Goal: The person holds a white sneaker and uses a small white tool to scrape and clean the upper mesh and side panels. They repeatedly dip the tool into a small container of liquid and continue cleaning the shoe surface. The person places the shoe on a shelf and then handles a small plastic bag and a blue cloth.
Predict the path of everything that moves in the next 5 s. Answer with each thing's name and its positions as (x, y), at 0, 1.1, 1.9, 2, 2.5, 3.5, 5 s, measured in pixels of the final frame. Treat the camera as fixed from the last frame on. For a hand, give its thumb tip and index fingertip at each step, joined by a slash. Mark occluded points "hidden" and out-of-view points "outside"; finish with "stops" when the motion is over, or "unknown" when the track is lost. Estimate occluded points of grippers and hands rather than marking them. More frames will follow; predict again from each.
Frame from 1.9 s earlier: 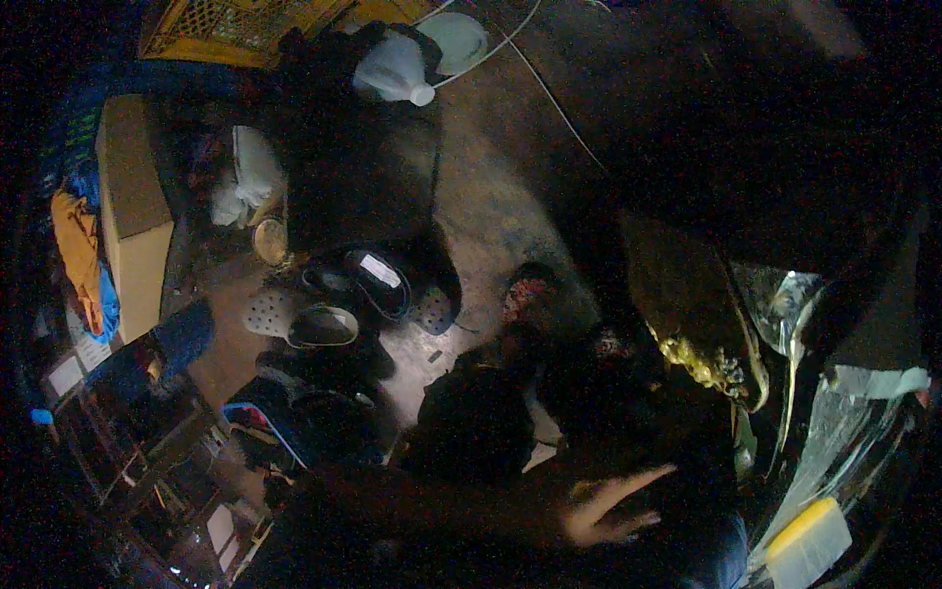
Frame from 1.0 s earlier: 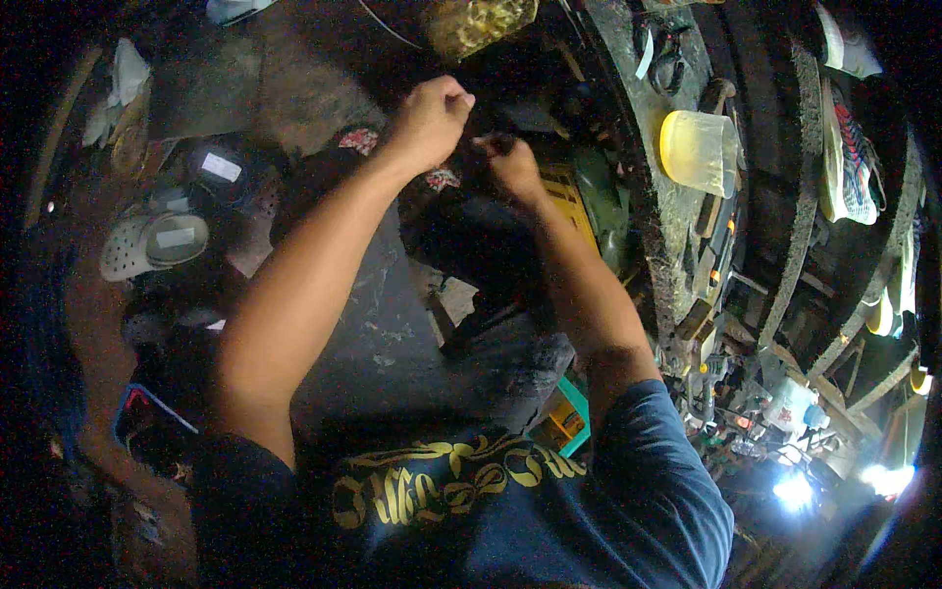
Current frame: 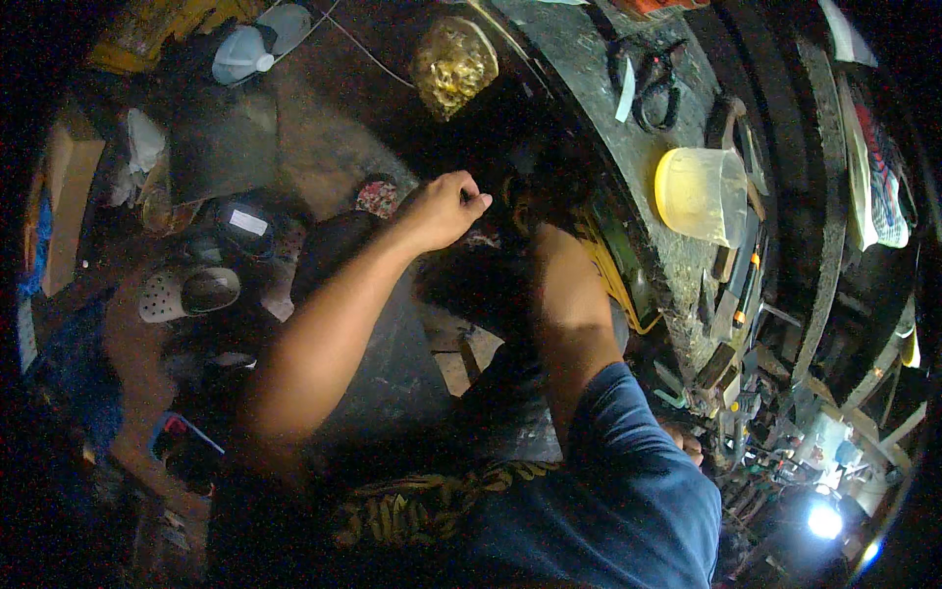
glue-stained plastic cup on square card: hidden (454, 193) (499, 216) (500, 217) (535, 243) (557, 291) (569, 500)
yellow plastic bag: hidden (467, 161) (470, 163) (469, 165) (468, 174) (494, 191) (482, 227)
flat black strip: hidden hidden hidden hidden hidden (460, 214) (461, 118)
left hand: (487, 199)/(470, 197) (426, 169)/(431, 164) (450, 229)/(451, 211) (452, 232)/(451, 215) (452, 227)/(453, 220) (453, 190)/(436, 202) (442, 149)/(434, 132)
right hand: (530, 168)/(526, 171) (428, 212)/(491, 180) (468, 230)/(530, 210) (469, 230)/(531, 211) (543, 245)/(558, 225) (603, 294)/(547, 249) (627, 484)/(604, 441)

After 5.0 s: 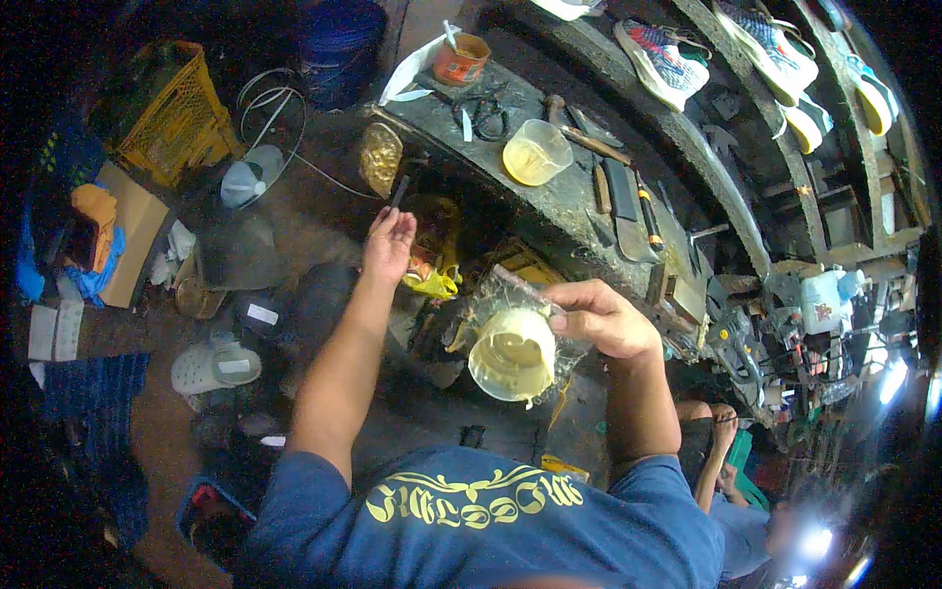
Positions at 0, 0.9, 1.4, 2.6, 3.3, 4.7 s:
glue-stained plastic cup on square card: (512, 348) (525, 90) stops
flat black strip: (399, 193) (396, 215) (418, 236) hidden hidden hidden
left hand: (392, 215)/(385, 209) (410, 245)/(395, 218) (413, 244)/(407, 232) (291, 246)/(284, 268) unknown
right hand: (561, 329)/(532, 314) (548, 97)/(550, 96) (467, 293)/(469, 289) (465, 267)/(472, 281) (453, 259)/(458, 256) (372, 415)/(345, 399)

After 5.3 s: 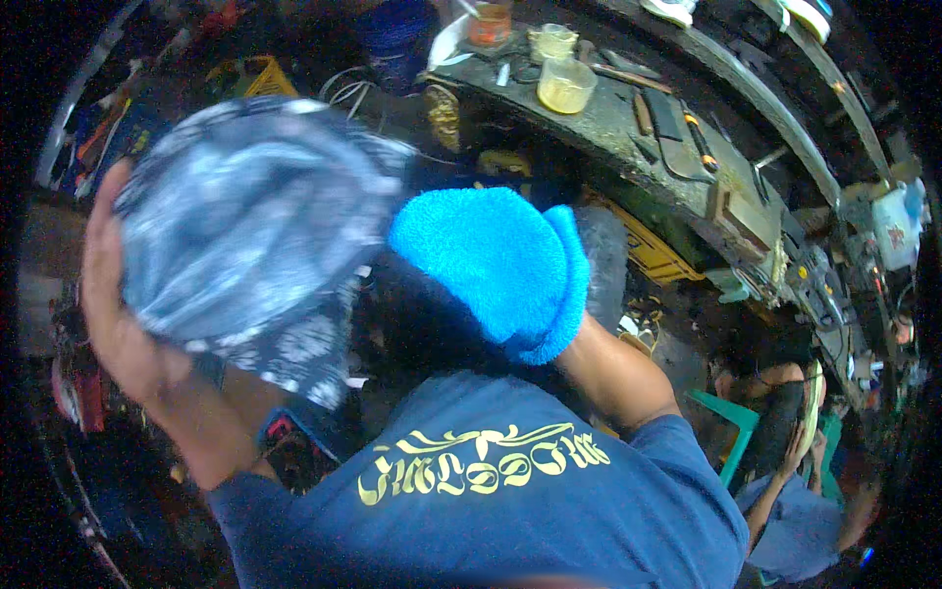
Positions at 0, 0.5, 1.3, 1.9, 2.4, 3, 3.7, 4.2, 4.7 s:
fluffy blue cloth: (493, 268) (551, 317) hidden hidden (548, 324) (372, 496) (389, 303) (112, 158) (112, 194)
navy patterned bandana: (253, 236) (263, 281) (327, 316) (330, 332) (314, 321) (326, 314) (317, 354) (164, 217) (180, 257)
left hand: (113, 221)/(139, 167) (186, 246)/(179, 184) (317, 281)/(310, 248) (331, 278)/(323, 246) (297, 269)/(293, 244) (279, 282)/(281, 250) (351, 368)/(343, 324) (77, 202)/(85, 204) (126, 226)/(127, 222)
right hand: (455, 258)/(443, 246) (492, 287)/(507, 283) unknown

